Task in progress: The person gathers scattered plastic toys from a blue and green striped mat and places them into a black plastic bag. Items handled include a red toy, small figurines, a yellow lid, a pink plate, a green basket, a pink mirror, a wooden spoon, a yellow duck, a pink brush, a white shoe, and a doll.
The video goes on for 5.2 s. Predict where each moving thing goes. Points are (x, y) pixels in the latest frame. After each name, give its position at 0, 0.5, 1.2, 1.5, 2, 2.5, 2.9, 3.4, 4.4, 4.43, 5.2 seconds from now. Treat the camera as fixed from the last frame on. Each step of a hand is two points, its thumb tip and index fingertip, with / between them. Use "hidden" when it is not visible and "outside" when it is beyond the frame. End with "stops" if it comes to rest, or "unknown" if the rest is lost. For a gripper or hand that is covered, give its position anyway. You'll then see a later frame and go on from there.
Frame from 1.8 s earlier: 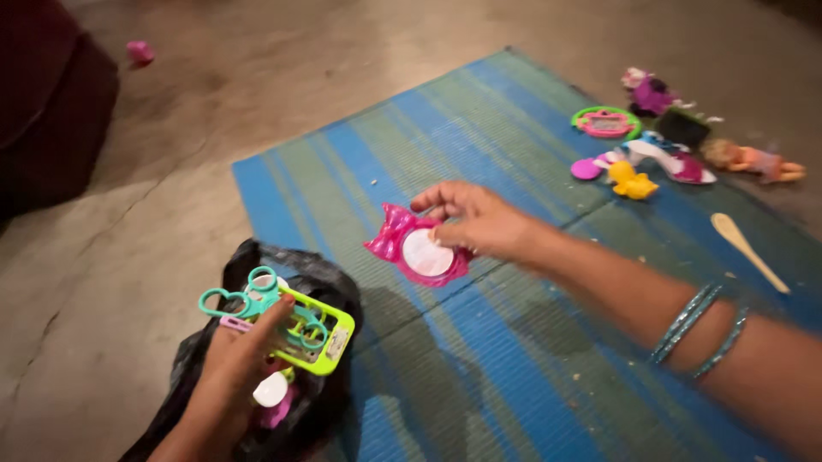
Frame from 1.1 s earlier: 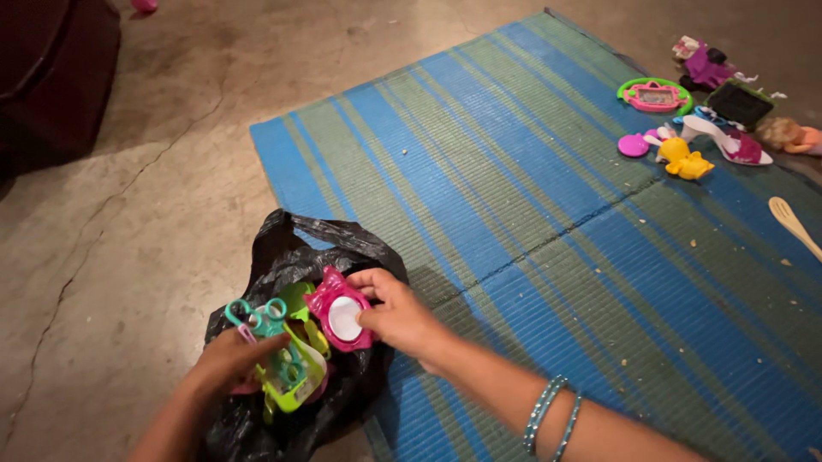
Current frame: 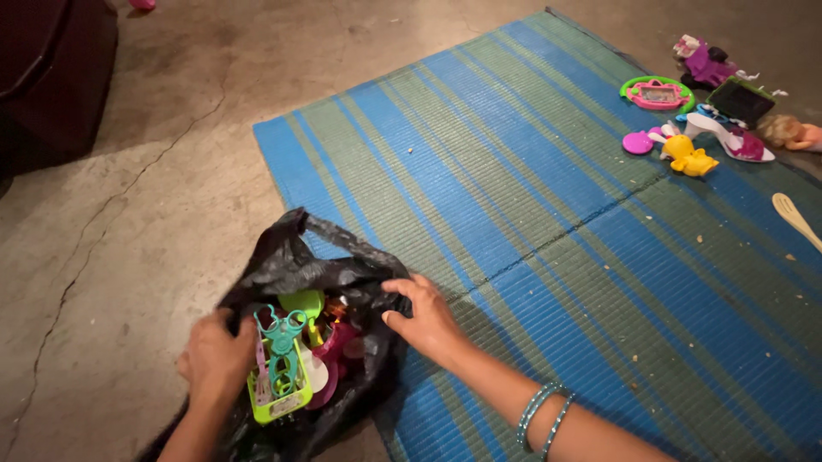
black plastic bag: (308, 344) (352, 250) stops
wooden slotted spoon: (798, 221) (798, 221) (798, 221) (798, 221) (798, 221) (798, 221) (801, 239) (683, 230) (629, 218) (628, 217) (444, 266)
yellow rabbit toy: (687, 155) (687, 155) (687, 155) (687, 155) (687, 155) (687, 155) (687, 155) (687, 155) (690, 164) (687, 165) (588, 195)
left hand: (251, 315)/(229, 311) (320, 263)/(314, 230) (544, 197)/(551, 172) (570, 189)/(572, 172) (684, 203)/(676, 190) (708, 237)/(693, 233) (708, 232)/(695, 230) (711, 202)/(677, 209) (630, 207)/(618, 210) (629, 206)/(618, 209) (423, 285)/(413, 283)
right hand: (381, 316)/(381, 284) (420, 297)/(409, 270) (692, 244)/(668, 224) (720, 237)/(702, 219) (725, 235)/(717, 221) (813, 251)/outside outside (745, 255)/(717, 239) (698, 182)/(713, 162) (695, 183)/(711, 165) (626, 174)/(600, 169)

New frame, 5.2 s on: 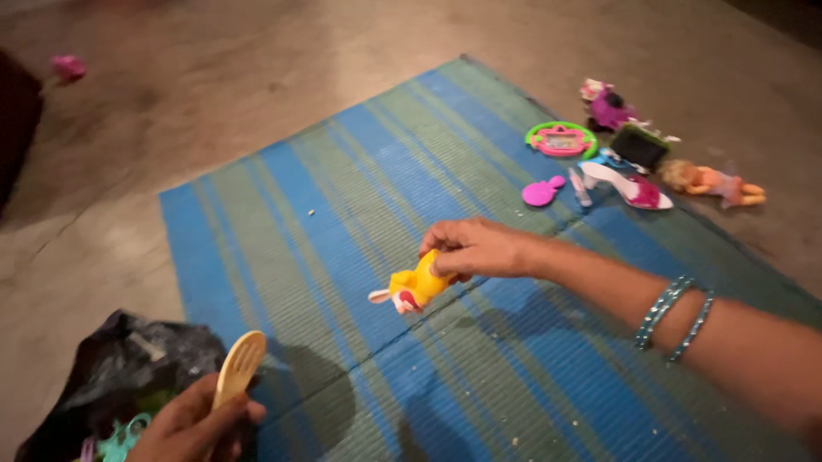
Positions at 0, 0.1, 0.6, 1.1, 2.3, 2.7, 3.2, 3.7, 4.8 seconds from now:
black plastic bag: (126, 385) (126, 385) (126, 385) (126, 385) (154, 451) (133, 444) (189, 417) (184, 362) (184, 362)
wooden slotted spoon: (231, 382) (191, 406) outside outside outside hidden hidden hidden hidden
yellow rabbit toy: (416, 284) (382, 289) (185, 373) (154, 418) (108, 437) (108, 437) (108, 437) (108, 437) hidden
left hand: (243, 388)/(246, 380) (209, 407)/(214, 409) outside outside outside outside (116, 436)/(109, 402) (278, 285)/(275, 262) (340, 235)/(340, 221)
right hand: (439, 267)/(427, 256) (407, 270)/(395, 260) (214, 345)/(211, 332) (178, 399)/(186, 381) (211, 387)/(188, 364) (235, 398)/(239, 356) (274, 378)/(270, 336) (360, 282)/(352, 265) (463, 238)/(456, 229)

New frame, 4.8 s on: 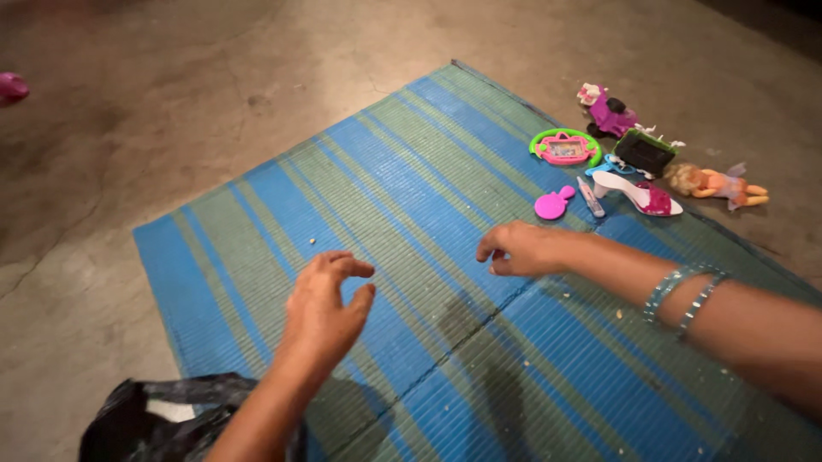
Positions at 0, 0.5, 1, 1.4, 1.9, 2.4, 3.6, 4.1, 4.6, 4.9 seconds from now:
small pale tube: (590, 196) (590, 196) (590, 196) (594, 198) (522, 232) (498, 265) (522, 287) (526, 292) (533, 293) (534, 293)
pink toy brush: (552, 204) (552, 204) (552, 204) (552, 204) (552, 204) (549, 202) (511, 257) (521, 258) (528, 259) (531, 259)
left hand: (369, 287)/(366, 270) (471, 254)/(465, 244) (544, 259)/(533, 253) (542, 258)/(533, 256) (527, 234)/(500, 242) (497, 245)/(497, 249) (509, 239)/(507, 254) (514, 252)/(508, 254) (521, 254)/(512, 255) (525, 255)/(513, 255)
right hand: (494, 270)/(483, 259) (530, 234)/(523, 221) (587, 232)/(588, 203) (583, 237)/(589, 212) (546, 250)/(536, 236) (540, 230)/(538, 198) (512, 258)/(498, 247) (597, 209)/(614, 167) (616, 226)/(625, 177) (606, 224)/(611, 178)

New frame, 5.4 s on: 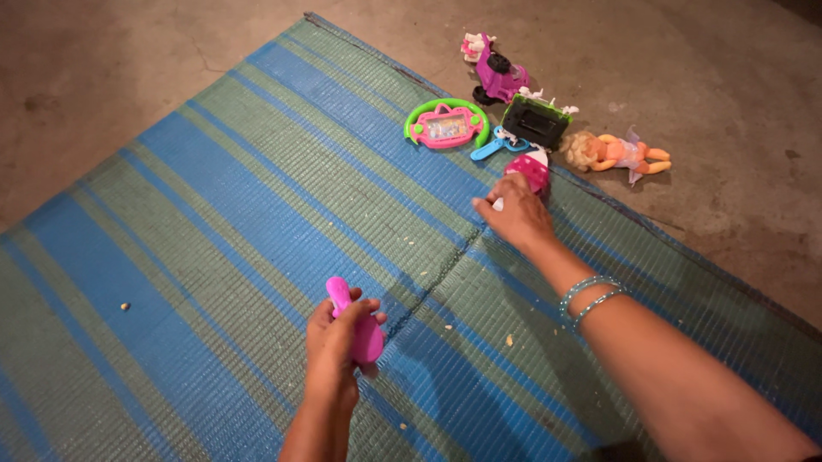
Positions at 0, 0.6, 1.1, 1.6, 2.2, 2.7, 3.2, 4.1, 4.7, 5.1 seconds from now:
small pale tube: (369, 370) (369, 380) outside hidden hidden outside hidden hidden hidden hidden
pink toy brush: (358, 326) (369, 343) hidden hidden hidden hidden hidden hidden hidden hidden
white and pink toy shoe: (523, 180) (473, 202) (263, 339) outside outside outside outside outside outside outside
left hand: (368, 300)/(360, 293) (373, 296)/(360, 285) outside/(123, 413) outside outside outside outside outside outside outside
right hand: (477, 208)/(493, 201) (471, 224)/(463, 202) (307, 360)/(261, 322) outside outside outside outside outside outside outside

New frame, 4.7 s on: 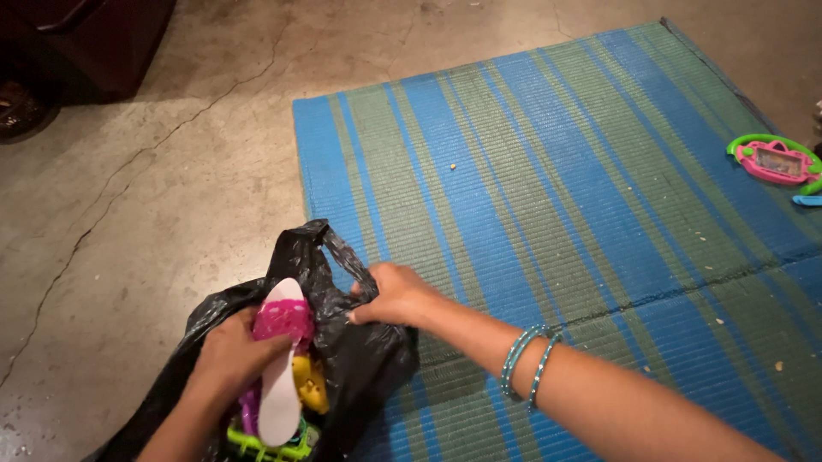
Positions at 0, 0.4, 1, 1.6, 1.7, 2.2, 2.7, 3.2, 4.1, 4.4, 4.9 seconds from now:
black plastic bag: (295, 359) (295, 346) (309, 339) (321, 308) stops
white and pink toy shoe: (281, 357) (261, 378) (253, 420) hidden hidden hidden hidden hidden hidden hidden hidden
blonde doll: hidden hidden hidden outside outside outside outside outside outside outside (808, 183)
left hand: (289, 338)/(267, 319) (254, 349)/(231, 359) (298, 336)/(274, 328) (456, 249)/(441, 241) (483, 237)/(466, 233) (704, 250)/(664, 230) outside/(790, 255) (788, 293)/(760, 256) (774, 298)/(743, 257) (808, 284)/(790, 213) outside/(803, 146)
right hand: (354, 319)/(363, 293) (364, 277)/(369, 263) (377, 281)/(381, 256) (515, 272)/(501, 246) (578, 276)/(559, 253) outside/(792, 280) outside outside outside outside outside

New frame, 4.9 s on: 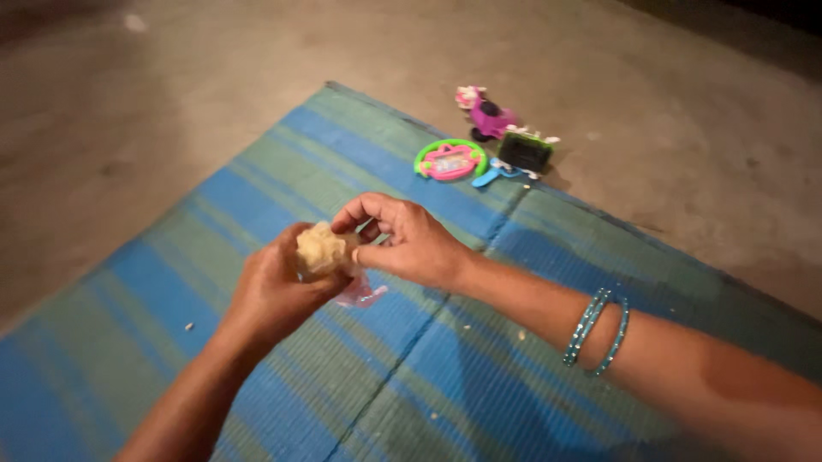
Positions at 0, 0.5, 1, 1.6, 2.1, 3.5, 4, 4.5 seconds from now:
black plastic bag: outside outside outside outside outside outside (67, 418) (73, 427)
blonde doll: (337, 261) (69, 435) outside outside outside (132, 356) stops
left hand: (351, 275)/(325, 230) (100, 437)/(39, 384) outside outside outside outside outside outside
right hand: (353, 258)/(337, 230) outside outside outside outside outside (170, 286)/(171, 271) (175, 291)/(155, 257)

